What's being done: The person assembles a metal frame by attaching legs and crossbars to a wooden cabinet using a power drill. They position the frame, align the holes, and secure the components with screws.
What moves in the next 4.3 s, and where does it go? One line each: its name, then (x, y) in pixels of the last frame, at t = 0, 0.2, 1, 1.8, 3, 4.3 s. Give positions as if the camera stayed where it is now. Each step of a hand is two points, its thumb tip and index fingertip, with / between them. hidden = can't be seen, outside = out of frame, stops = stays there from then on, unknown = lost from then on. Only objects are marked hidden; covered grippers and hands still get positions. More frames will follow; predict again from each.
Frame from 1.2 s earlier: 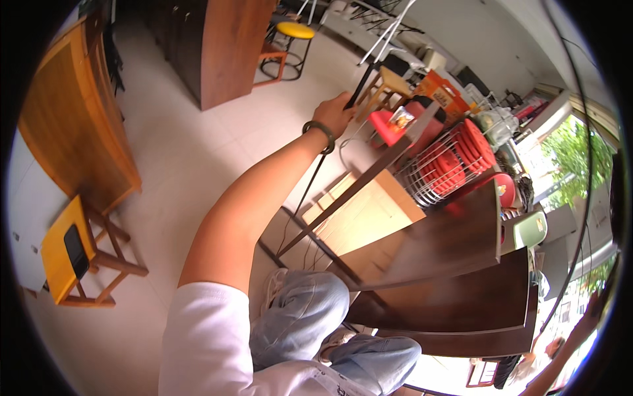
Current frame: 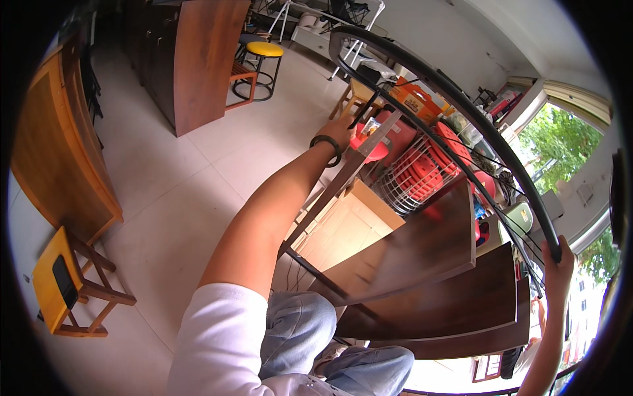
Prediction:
black U-shaped metal tube frame: (475, 117) (474, 116) (479, 113) (412, 188) (472, 258) (506, 296)
left hand: (352, 129)/(351, 128) (351, 128)/(349, 126) (352, 127)/(349, 127) (353, 128)/(351, 123) (347, 152)/(371, 139) (326, 130)/(357, 117)
right hand: (546, 243)/(550, 249) (546, 244)/(549, 251) (549, 243)/(554, 246) (520, 294)/(526, 290) (507, 332)/(531, 317) (535, 340)/(533, 331)

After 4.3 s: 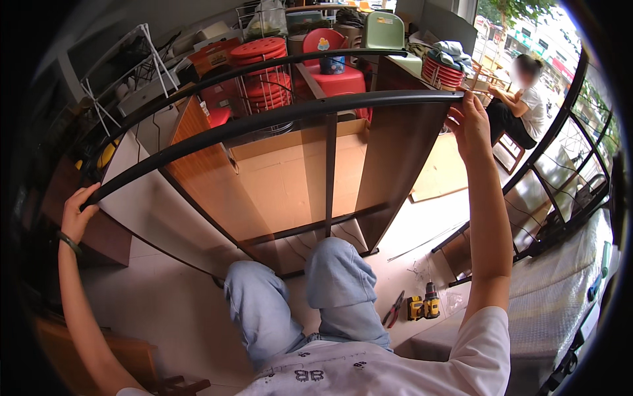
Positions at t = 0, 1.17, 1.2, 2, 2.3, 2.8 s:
black U-shaped metal tube frame: (287, 114) (203, 138) (205, 138) (198, 130) (194, 125) (198, 136)
right hand: (469, 92)/(456, 87) (471, 94)/(463, 84) (472, 95)/(461, 85) (482, 82)/(469, 69) (489, 70)/(475, 55) (474, 90)/(463, 77)

